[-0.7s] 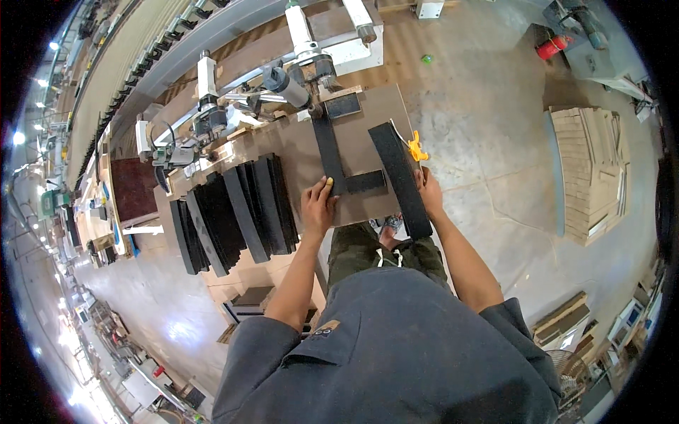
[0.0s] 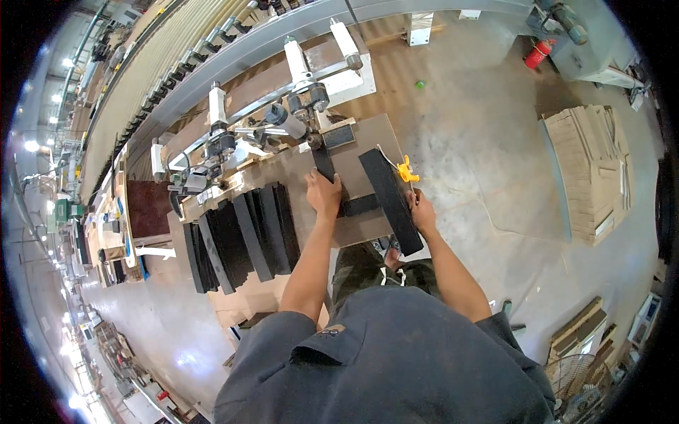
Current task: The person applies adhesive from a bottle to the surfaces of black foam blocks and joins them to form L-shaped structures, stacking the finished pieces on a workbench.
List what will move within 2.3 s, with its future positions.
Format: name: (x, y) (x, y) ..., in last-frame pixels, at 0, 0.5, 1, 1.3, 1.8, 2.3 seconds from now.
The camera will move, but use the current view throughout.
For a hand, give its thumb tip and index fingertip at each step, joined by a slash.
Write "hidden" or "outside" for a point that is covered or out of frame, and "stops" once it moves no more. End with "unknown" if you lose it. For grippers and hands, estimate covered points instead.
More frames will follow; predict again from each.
long black strip: (328, 180) (318, 194) (281, 226) stops
long black strip: (390, 198) (390, 198) (390, 198) (392, 199) (321, 194) (324, 184)
left hand: (337, 176)/(314, 171) (328, 195)/(306, 188) (297, 215)/(280, 206) (404, 189)/(360, 165) (328, 184)/(297, 170) (334, 210)/(321, 197)

